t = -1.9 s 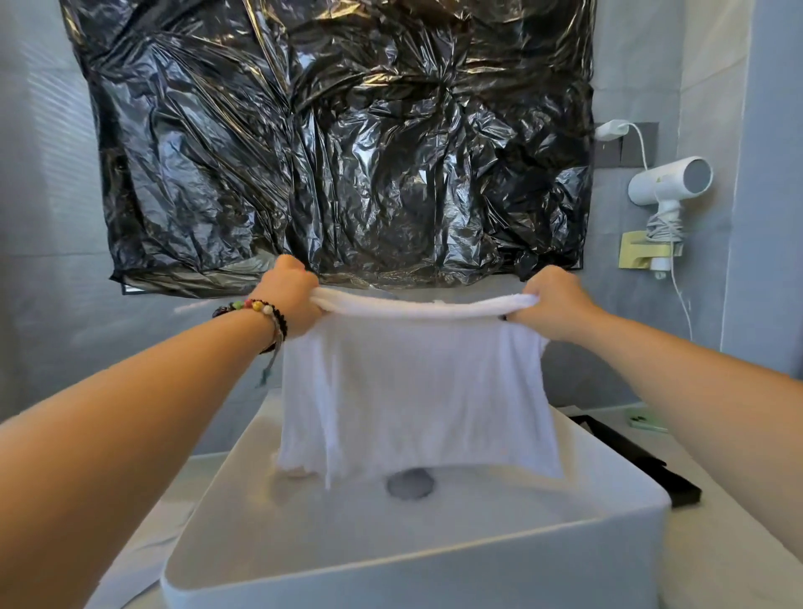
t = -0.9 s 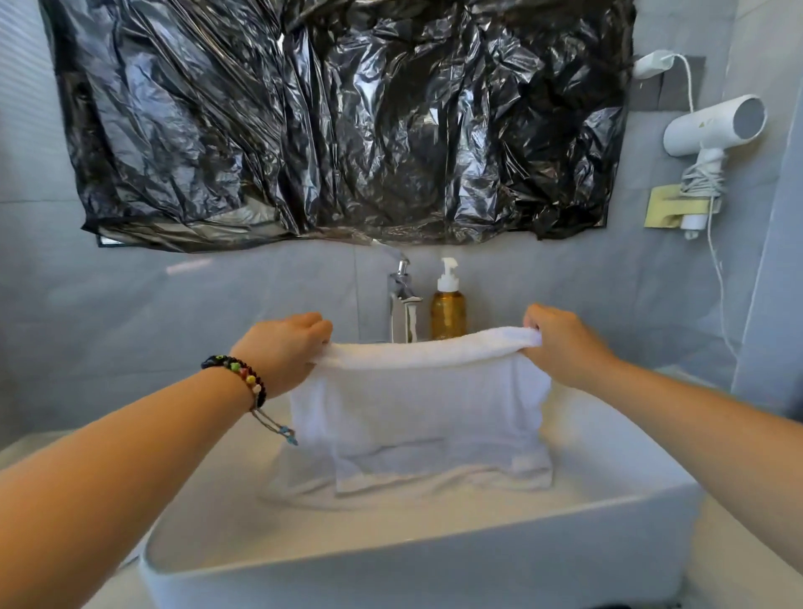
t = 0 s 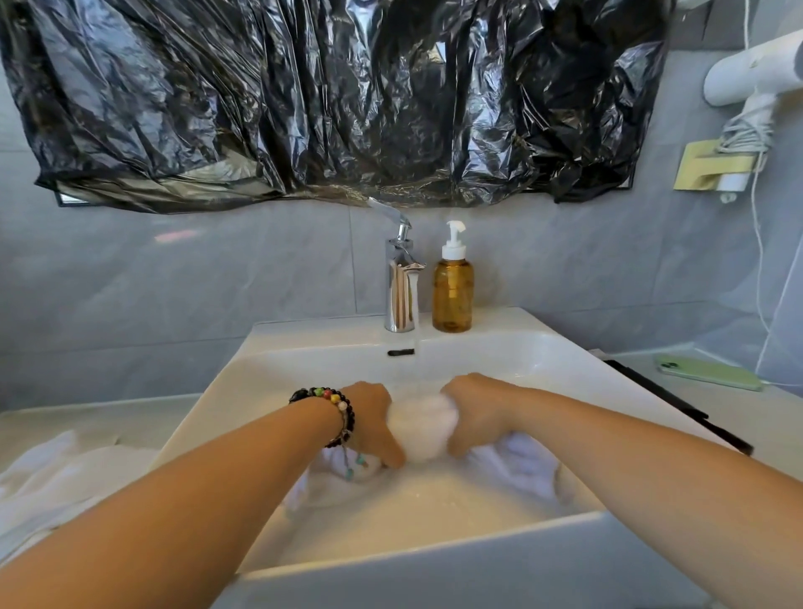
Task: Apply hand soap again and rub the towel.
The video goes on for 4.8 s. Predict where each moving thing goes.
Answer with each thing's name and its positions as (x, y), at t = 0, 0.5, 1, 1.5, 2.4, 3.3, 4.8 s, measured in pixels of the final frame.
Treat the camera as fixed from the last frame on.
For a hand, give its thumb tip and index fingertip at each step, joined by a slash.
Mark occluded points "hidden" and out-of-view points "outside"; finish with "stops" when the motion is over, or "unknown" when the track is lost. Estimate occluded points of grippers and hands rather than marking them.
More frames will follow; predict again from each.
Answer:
white towel: (422, 439) (425, 393) (417, 402) (406, 439) (398, 409) (357, 370) (388, 395)
left hand: (401, 461)/(382, 438) (421, 339)/(434, 345) (433, 408)/(443, 388) (440, 431)/(441, 422) (426, 391)/(406, 375) (385, 377)/(357, 360) (418, 376)/(386, 373)
right hand: (451, 452)/(448, 430) (428, 365)/(402, 339) (440, 380)/(404, 351) (418, 397)/(387, 336) (418, 369)/(391, 331) (418, 412)/(407, 412) (387, 216)/(367, 206)

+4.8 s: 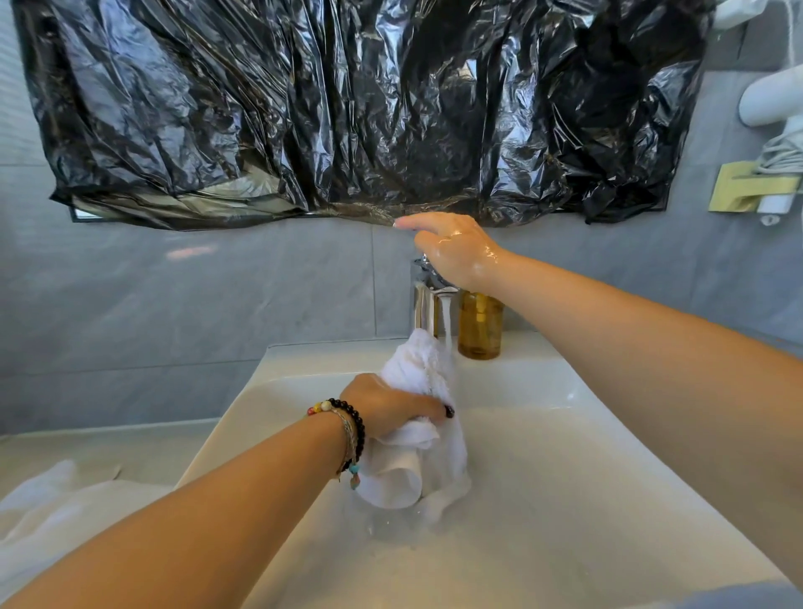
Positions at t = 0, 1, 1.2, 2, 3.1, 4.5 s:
white towel: (417, 429) (362, 389) (367, 394) (394, 392) (395, 418) (454, 446)
left hand: (453, 410)/(412, 404) (393, 374)/(354, 369) (399, 381)/(363, 375) (418, 389)/(410, 382) (430, 425)/(427, 403) (468, 479)/(444, 389)
right hand: (418, 236)/(395, 225) (449, 456)/(448, 470) (448, 448)/(443, 465) (401, 339)/(423, 341) (465, 395)/(425, 313) (493, 458)/(485, 440)

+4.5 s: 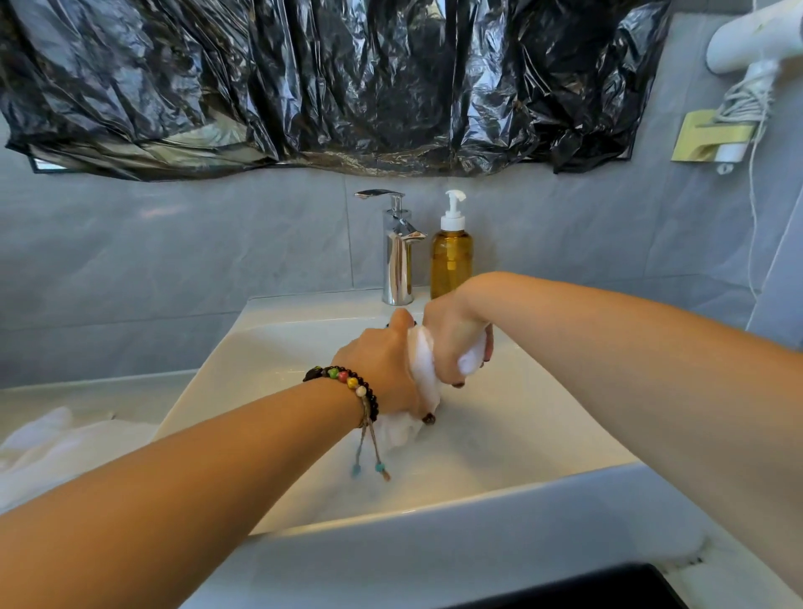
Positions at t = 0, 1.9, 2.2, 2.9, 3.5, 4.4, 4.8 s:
white towel: (422, 377) hidden (417, 375) (438, 360) (436, 350) (441, 335) (428, 350)

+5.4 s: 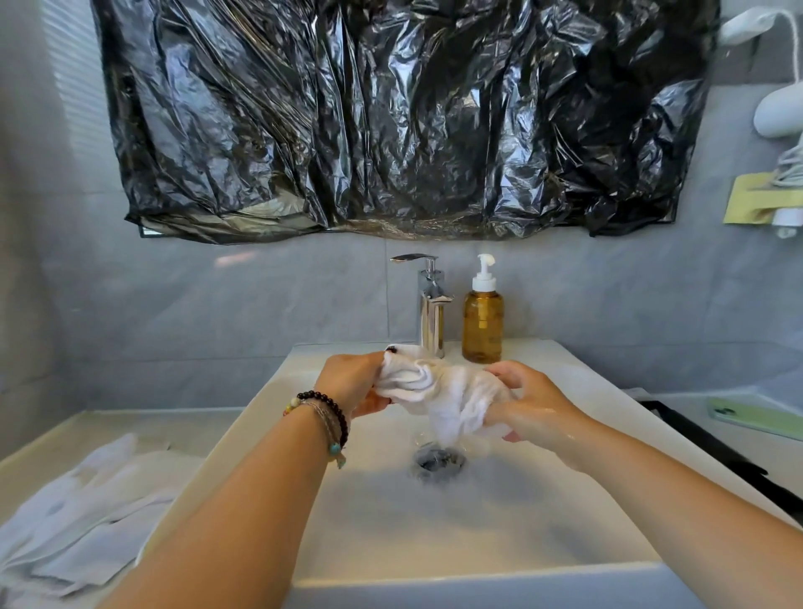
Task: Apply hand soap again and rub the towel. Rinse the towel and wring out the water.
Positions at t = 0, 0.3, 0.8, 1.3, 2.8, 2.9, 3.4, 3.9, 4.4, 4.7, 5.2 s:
white towel: (442, 389) (424, 391) (421, 405) (418, 412) (550, 457) (539, 458) (556, 461) (493, 439) (461, 429) (441, 427) (456, 430)
left hand: (385, 366)/(393, 372) (374, 342)/(384, 353) (387, 350)/(389, 364) (379, 355)/(393, 366) (479, 461)/(468, 424) (484, 464)/(482, 421) (453, 411)/(460, 407) (449, 364)/(461, 380) (407, 367)/(425, 366) (400, 336)/(399, 358) (435, 348)/(439, 373)
right hand: (471, 416)/(475, 371) (474, 397)/(464, 377) (405, 274)/(410, 253) (427, 254)/(419, 257) (490, 365)/(499, 367) (481, 397)/(500, 387) (535, 433)/(536, 407) (456, 374)/(456, 381) (428, 358)/(432, 373) (433, 336)/(432, 348) (436, 344)/(442, 347)

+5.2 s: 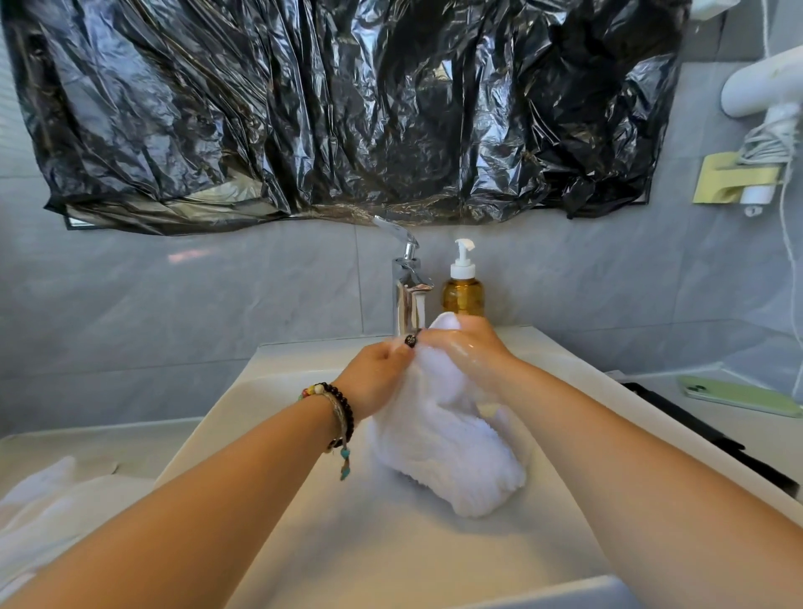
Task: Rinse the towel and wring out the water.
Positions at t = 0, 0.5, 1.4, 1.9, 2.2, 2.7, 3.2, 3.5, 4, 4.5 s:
white towel: (442, 429) (453, 431) (409, 410) (418, 434) (416, 432) (415, 426) (427, 440) (437, 434) (420, 423) (427, 444)
left hand: (416, 342)/(421, 369) (422, 336)/(423, 364) (332, 293)/(337, 311) (411, 361)/(382, 364) (380, 340)/(381, 353) (376, 358)/(369, 364) (428, 396)/(401, 398) (415, 363)/(426, 373) (376, 336)/(379, 347) (405, 361)/(392, 378)
right hand: (417, 337)/(423, 341) (449, 332)/(469, 355) (392, 340)/(429, 361) (414, 342)/(427, 365) (402, 368)/(437, 375) (427, 337)/(432, 351) (432, 342)/(435, 355) (435, 327)/(436, 336) (425, 369)/(433, 350) (394, 421)/(447, 369)

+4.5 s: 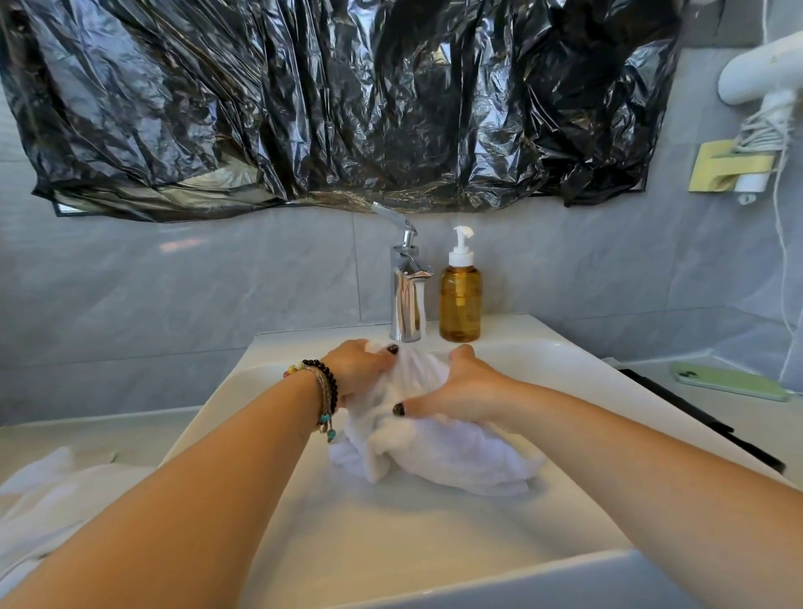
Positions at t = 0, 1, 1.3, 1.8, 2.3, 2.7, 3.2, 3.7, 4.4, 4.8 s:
white towel: (427, 429) (454, 384) (455, 429) (439, 428) (444, 437) (444, 410) (449, 438) (419, 406) (436, 408) (437, 402)
left hand: (404, 348)/(391, 366) (383, 308)/(384, 305) (415, 335)/(427, 308) (402, 335)/(388, 354) (424, 374)/(423, 366) (429, 350)/(424, 345) (460, 395)/(462, 390) (385, 319)/(396, 324) (435, 375)/(424, 364) (439, 322)/(435, 338)
right hand: (395, 407)/(446, 356) (526, 336)/(492, 326) (452, 373)/(468, 353) (428, 323)/(425, 329) (409, 353)/(415, 346) (460, 337)/(471, 345) (473, 320)/(473, 314) (418, 383)/(424, 385) (440, 345)/(431, 338) (414, 411)/(454, 327)

